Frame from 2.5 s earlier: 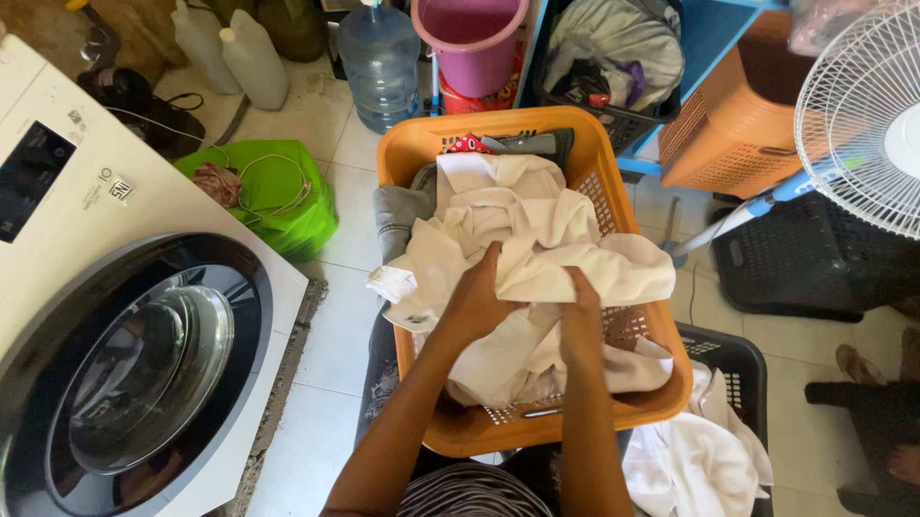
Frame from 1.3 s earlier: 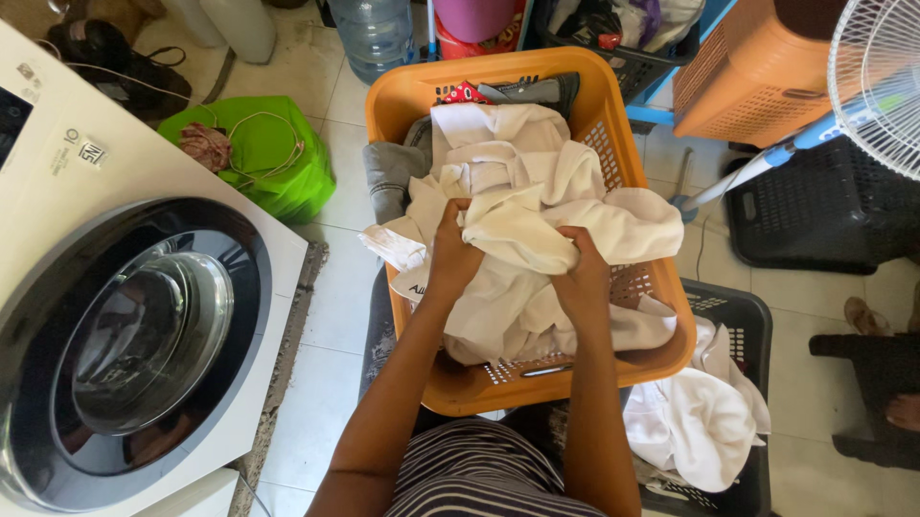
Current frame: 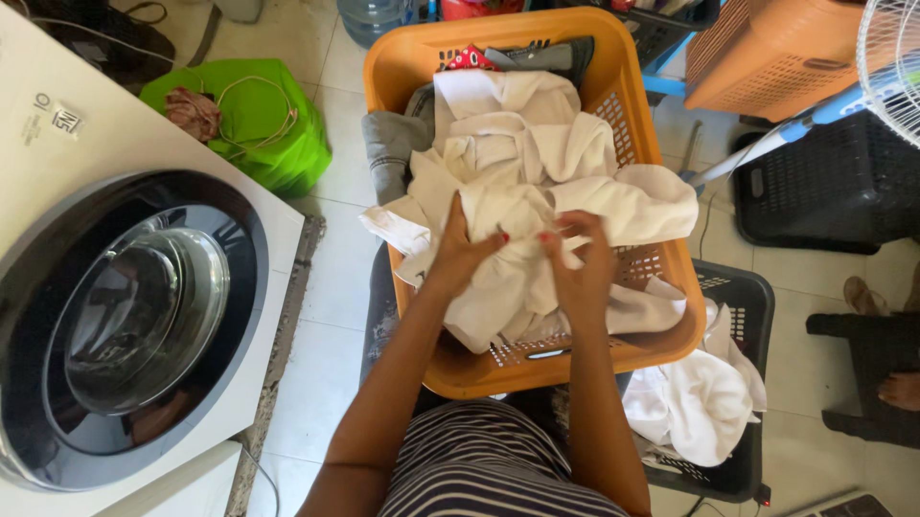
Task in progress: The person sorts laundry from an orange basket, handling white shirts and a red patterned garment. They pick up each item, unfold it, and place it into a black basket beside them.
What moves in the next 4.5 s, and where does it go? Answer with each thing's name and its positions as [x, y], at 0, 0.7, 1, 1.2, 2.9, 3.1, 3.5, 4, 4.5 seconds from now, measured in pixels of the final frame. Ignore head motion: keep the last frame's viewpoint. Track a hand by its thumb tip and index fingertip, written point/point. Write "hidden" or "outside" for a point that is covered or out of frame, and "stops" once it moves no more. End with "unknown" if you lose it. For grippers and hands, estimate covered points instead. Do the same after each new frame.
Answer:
white shirt with yellow crown print: [492, 237] [487, 238] [487, 239] [494, 240] [545, 250] [533, 253] [617, 250] [502, 230] [536, 252]
left hand: [503, 237]/[464, 186] [483, 246]/[497, 206] [510, 246]/[497, 201] [521, 246]/[523, 218] [483, 208]/[471, 200] [578, 249]/[579, 212] [487, 196]/[506, 159] [468, 169]/[508, 136] [482, 210]/[492, 165]
right hand: [551, 240]/[563, 226] [551, 234]/[546, 245] [555, 238]/[551, 242] [564, 229]/[556, 239] [878, 303]/[890, 307] [647, 258]/[677, 225] [858, 216]/[861, 216] [556, 238]/[584, 195] [591, 219]/[615, 187]

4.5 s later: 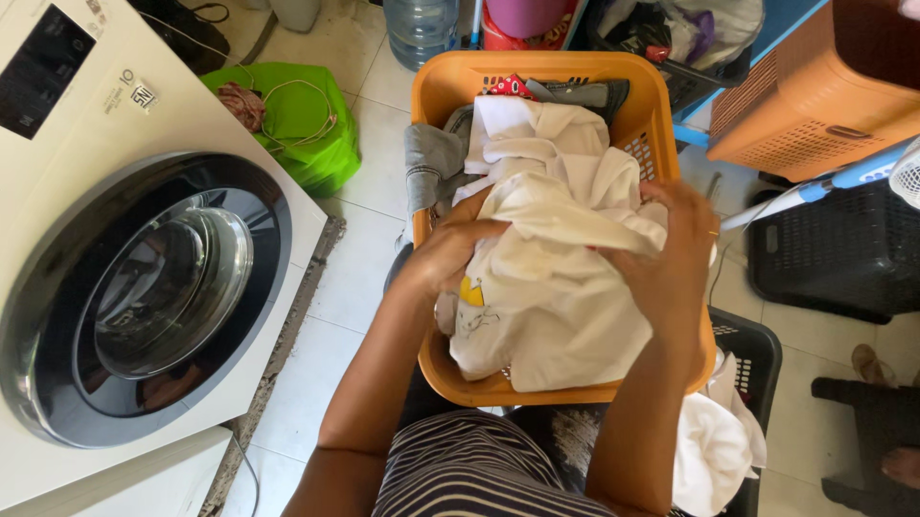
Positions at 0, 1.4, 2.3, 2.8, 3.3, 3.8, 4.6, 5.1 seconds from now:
white shirt with yellow crown print: [553, 273] [535, 239] [536, 253] [534, 256] [542, 255] [539, 250] [534, 253] [544, 249]
left hand: [505, 226]/[519, 185] [506, 207]/[461, 167] [534, 240]/[532, 251] [516, 241]/[492, 226] [538, 274]/[535, 267] [526, 258]/[524, 256] [523, 288]/[539, 251] [544, 294]/[528, 258]
right hand: [611, 246]/[638, 218] [611, 259]/[627, 225] [584, 260]/[570, 247] [582, 256]/[572, 264] [593, 268]/[579, 274] [557, 271]/[566, 259] [580, 264]/[575, 263] [633, 261]/[631, 262]

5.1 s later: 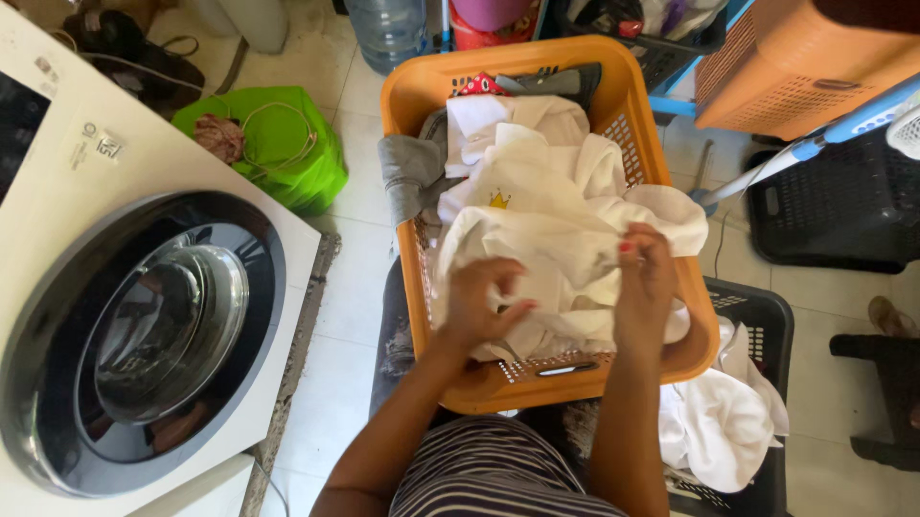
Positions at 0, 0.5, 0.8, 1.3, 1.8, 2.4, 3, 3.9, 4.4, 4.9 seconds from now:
white shirt with yellow crown print: [535, 244] [518, 248] [519, 252] [523, 249] [541, 261] [524, 257] [544, 272] [543, 286] [580, 230] [507, 232]
left hand: [540, 290]/[519, 255] [492, 241]/[502, 250] [514, 250]/[516, 259] [532, 294]/[529, 245] [543, 284]/[535, 230] [545, 256]/[546, 272] [513, 263]/[528, 247] [549, 333]/[561, 299] [502, 304]/[471, 227] [520, 268]/[510, 195]
right hand: [625, 246]/[624, 247] [581, 246]/[591, 242] [555, 261]/[555, 258] [561, 274]/[563, 267] [659, 273]/[674, 267] [613, 277]/[626, 276] [701, 296]/[689, 299] [585, 342]/[607, 293] [653, 209]/[679, 158] [525, 275]/[536, 237]

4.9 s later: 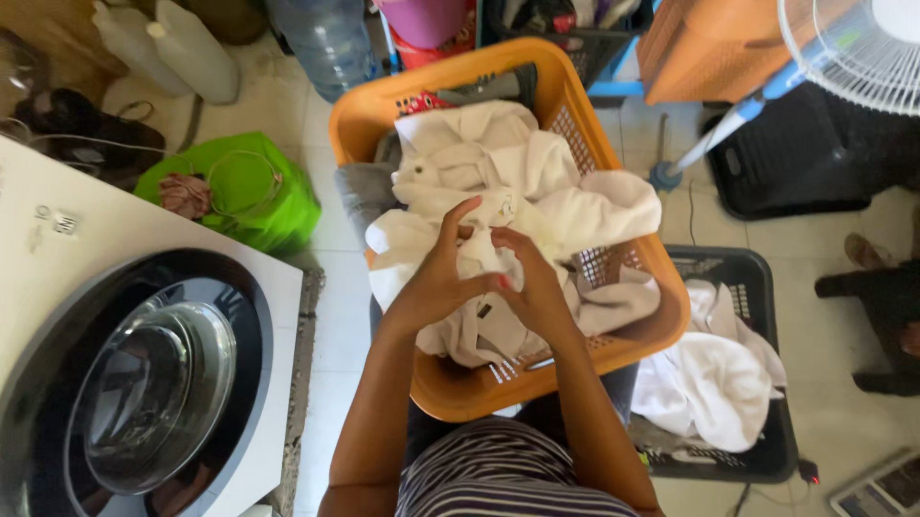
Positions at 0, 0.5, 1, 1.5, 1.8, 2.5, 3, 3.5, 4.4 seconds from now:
white shirt with yellow crown print: [474, 237] [502, 284] [521, 277] [494, 264] [486, 265] [510, 290] [482, 282] [497, 278] [497, 273]
left hand: [493, 269]/[470, 201] [516, 276]/[523, 238] [500, 275]/[497, 239] [491, 249]/[496, 241] [500, 275]/[506, 256] [486, 254]/[494, 243] [509, 267]/[507, 247] [488, 257]/[483, 239] [490, 258]/[485, 237]
right hand: [500, 276]/[503, 237] [582, 213]/[612, 187] [603, 248]/[595, 225] [524, 290]/[517, 269] [504, 288]/[498, 258] [594, 262]/[616, 248] [525, 294]/[528, 289] [534, 298]/[536, 284] [542, 258]/[542, 245]

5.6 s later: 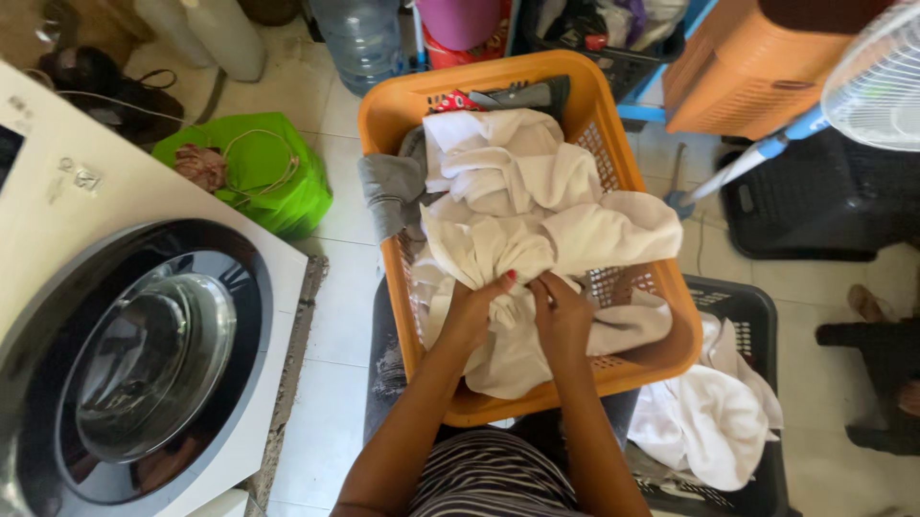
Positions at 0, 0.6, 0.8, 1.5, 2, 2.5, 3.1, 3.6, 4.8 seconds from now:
white shirt with yellow crown print: [496, 273] [512, 282] [513, 280] [492, 283] [498, 274] [487, 285] [490, 285] [492, 293] [554, 189]
left hand: [511, 274]/[499, 244] [431, 253]/[428, 229] [429, 235]/[411, 206] [513, 259]/[527, 267] [541, 290]/[521, 287] [519, 277]/[515, 258] [540, 285]/[527, 287] [425, 246]/[379, 238] [443, 233]/[439, 185]
right hand: [534, 280]/[535, 272] [734, 309]/[733, 307] [768, 325]/[779, 323] [549, 283]/[555, 272] [610, 272]/[611, 267] [568, 289]/[569, 291] [556, 300]/[569, 290] [597, 318]/[621, 269] [641, 174]/[652, 159]

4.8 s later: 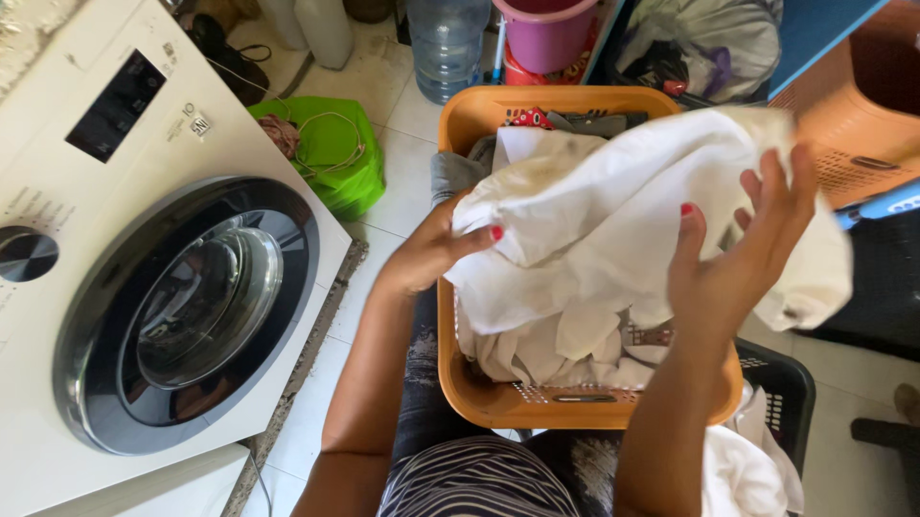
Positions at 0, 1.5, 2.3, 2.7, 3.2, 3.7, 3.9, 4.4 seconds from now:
white shirt with yellow crown print: [618, 215] [601, 253] [587, 260] [599, 247] [590, 260] [586, 256] [584, 262] [577, 257]
left hand: [497, 238]/[502, 192] [547, 280]/[557, 252] [522, 273]/[512, 229] [526, 253]/[532, 234] [532, 278]/[527, 239] [535, 269]/[522, 245] [529, 266]/[524, 249] [509, 261]/[514, 236]
right hand: [712, 216]/[727, 204] [553, 298]/[558, 291] [553, 292]/[550, 276] [566, 290]/[575, 283] [555, 285]/[559, 274] [549, 281]/[551, 280] [538, 282]/[548, 277] [509, 280]/[529, 263]

